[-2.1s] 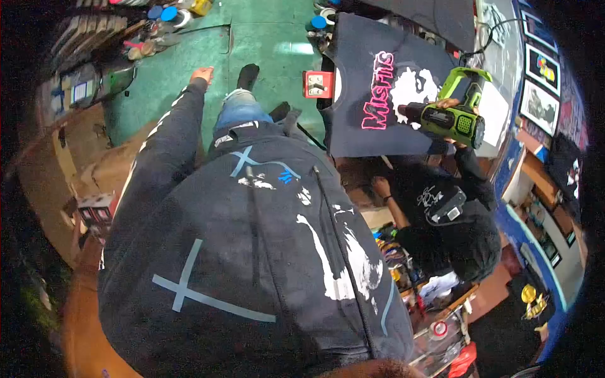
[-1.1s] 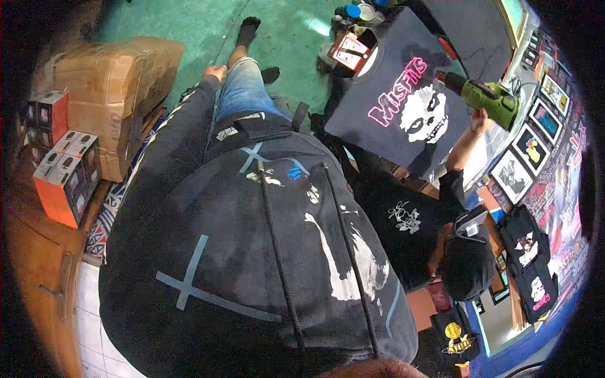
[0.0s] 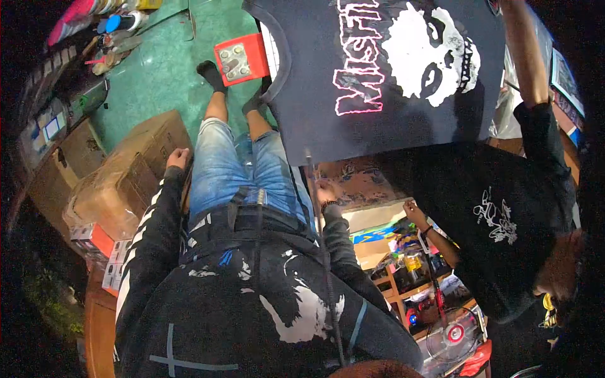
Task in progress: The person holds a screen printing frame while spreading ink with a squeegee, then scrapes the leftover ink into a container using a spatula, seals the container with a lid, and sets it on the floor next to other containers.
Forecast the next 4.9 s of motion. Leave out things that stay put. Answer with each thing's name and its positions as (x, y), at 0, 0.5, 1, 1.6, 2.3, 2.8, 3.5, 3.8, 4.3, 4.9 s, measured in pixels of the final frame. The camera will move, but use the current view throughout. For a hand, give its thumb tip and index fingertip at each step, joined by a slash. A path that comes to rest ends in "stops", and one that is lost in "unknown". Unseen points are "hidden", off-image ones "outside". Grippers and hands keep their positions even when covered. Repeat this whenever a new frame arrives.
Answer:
left hand: (187, 148)/(185, 153) (189, 131)/(186, 136) (186, 127)/(181, 134) (184, 122)/(180, 129) (185, 119)/(182, 124) stops
right hand: (314, 181)/(316, 181) (312, 171)/(308, 174) (304, 174)/(300, 175) (308, 168)/(305, 169) (319, 163)/(314, 167) (320, 165)/(316, 167) (311, 159)/(311, 156) (312, 155)/(310, 154) (316, 159)/(310, 159) (313, 161)/(306, 163)

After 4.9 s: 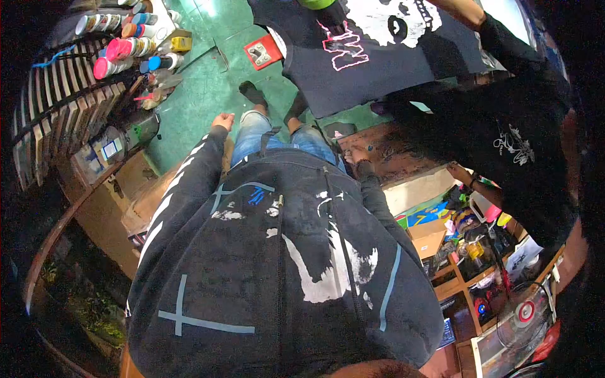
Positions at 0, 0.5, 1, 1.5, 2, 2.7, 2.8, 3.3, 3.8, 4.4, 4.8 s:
left hand: (234, 113)/(232, 119) (233, 113)/(231, 118) (234, 115)/(231, 120) (235, 114)/(233, 119) (238, 118)/(236, 123) (236, 119)/(235, 124) (237, 119)/(236, 124) (244, 129)/(242, 134) (249, 119)/(246, 124) stops
right hand: (351, 145)/(345, 148) (352, 142)/(343, 144) (351, 140)/(345, 147) (351, 144)/(346, 148) (354, 146)/(350, 150) (361, 136)/(356, 141) (362, 137)/(356, 143) (350, 157)/(349, 165) (355, 151)/(349, 157) (348, 150)/(346, 155) (343, 153)/(343, 157)

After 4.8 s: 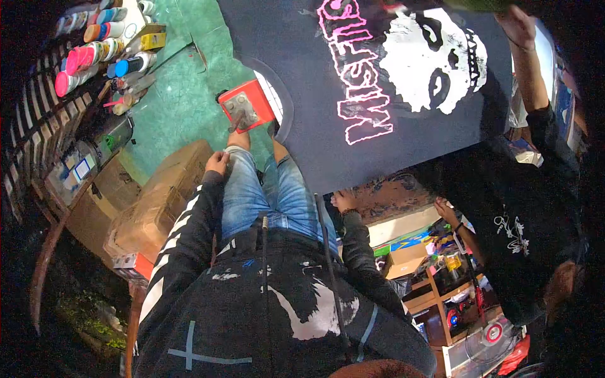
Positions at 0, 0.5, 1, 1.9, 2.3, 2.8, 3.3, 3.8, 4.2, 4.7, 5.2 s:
left hand: (227, 153)/(225, 156) (229, 154)/(227, 158) (230, 154)/(226, 158) (229, 156)/(227, 160) (228, 156)/(226, 159) (225, 153)/(223, 157) (206, 140)/(205, 143) (164, 108)/(168, 111) (139, 120)/(141, 125) (128, 106)/(129, 109) (104, 40)/(105, 44)
right hand: (334, 191)/(332, 192) (332, 193)/(330, 194) (332, 192)/(330, 194) (331, 191)/(328, 195) (331, 190)/(330, 190) (331, 186)/(330, 187) (331, 186)/(330, 186) (308, 187)/(306, 191) (283, 174)/(282, 182) (256, 142)/(259, 150) (236, 123)/(239, 130)

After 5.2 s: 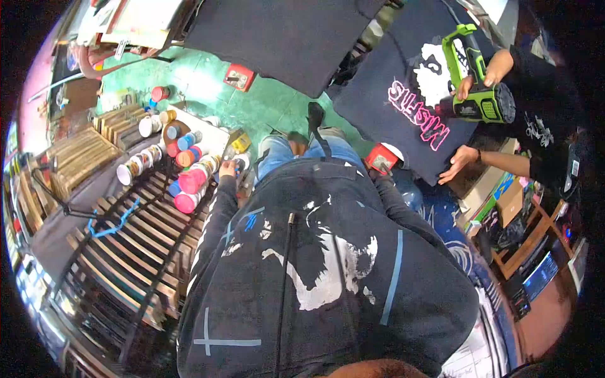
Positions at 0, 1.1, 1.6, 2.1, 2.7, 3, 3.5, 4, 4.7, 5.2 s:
wooden screen printing frame with green mesh: (137, 17) (137, 17) outside outside outside outside (330, 11) (451, 89) (452, 97) (429, 109)
metal squeegee with yellow blade: hidden (168, 8) (171, 8) (168, 8) (212, 21) (256, 41) (359, 110) (455, 168) (456, 162) (454, 161)
left hand: (233, 159)/(235, 161) (114, 91)/(116, 94) (112, 14)/(115, 16) (114, 11)/(118, 16) (122, 24)/(128, 30) (132, 30)/(140, 37) (210, 13)/(209, 19) (356, 55)/(333, 53) (378, 74)/(354, 70) (372, 80)/(354, 75)
right hand: (363, 170)/(365, 173) (209, 64)/(216, 72) (183, 23)/(184, 33) (184, 27)/(183, 33) (234, 48)/(231, 48) (283, 78)/(273, 72) (370, 160)/(353, 140) (455, 201)/(445, 188) (459, 194)/(450, 182) (457, 194)/(444, 178)

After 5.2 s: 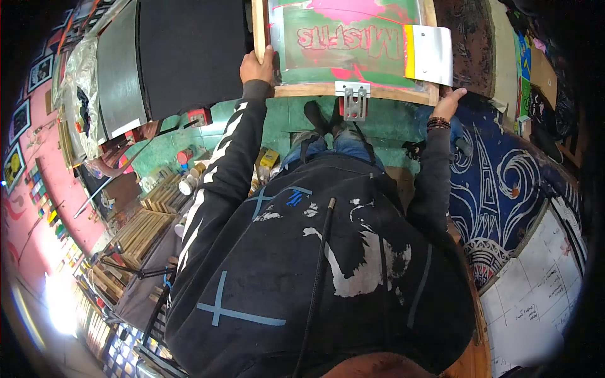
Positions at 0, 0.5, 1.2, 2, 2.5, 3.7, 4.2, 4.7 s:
wooden screen printing frame with green mesh: (346, 24) (342, 25) (360, 16) (366, 26) (359, 25) (351, 20) (361, 23) (368, 24)
metal squeegee with yellow blade: (428, 54) (431, 50) (429, 49) (427, 59) (303, 34) (292, 43) (309, 44) (345, 47)
left hand: (271, 47)/(262, 54) (273, 45)/(265, 50) (280, 60)/(261, 58) (367, 99)/(340, 98) (356, 92)/(334, 98) (352, 91)/(335, 97) stops
right hand: (463, 90)/(443, 82) (463, 81)/(448, 85) (458, 54)/(443, 37) (436, 50)/(418, 51) (309, 21)/(291, 25) (305, 27)/(289, 33) (321, 30)/(304, 37) (358, 34)/(340, 40)

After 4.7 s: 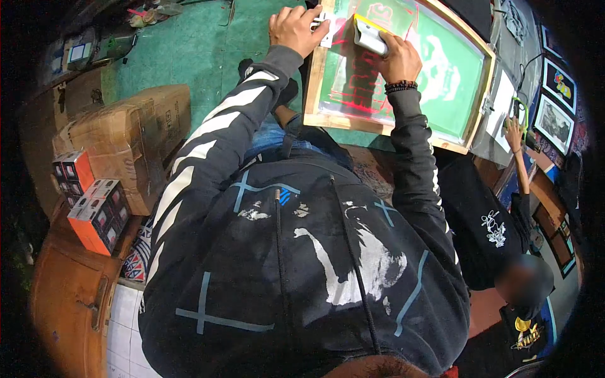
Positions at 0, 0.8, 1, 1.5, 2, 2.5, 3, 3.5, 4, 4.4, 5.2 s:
wooden screen printing frame with green mesh: (405, 61) (402, 69) (403, 70) (400, 68) (397, 56) (389, 45) (396, 59) (398, 69) (399, 68) (393, 55) (384, 47)
metal squeegee with yellow blade: (372, 36) (363, 85) (361, 96) (357, 111) (385, 48) outside (378, 17) (363, 78) (354, 111) (393, 11) (385, 16)
right hand: (384, 53)/(382, 34) (372, 102)/(371, 81) (371, 114)/(370, 91) (372, 129)/(366, 106) (401, 55)/(398, 42) (396, 11)/outside (391, 33)/(385, 14) (377, 96)/(371, 73) (371, 127)/(363, 104) (409, 24)/(405, 9) (397, 26)/(393, 11)

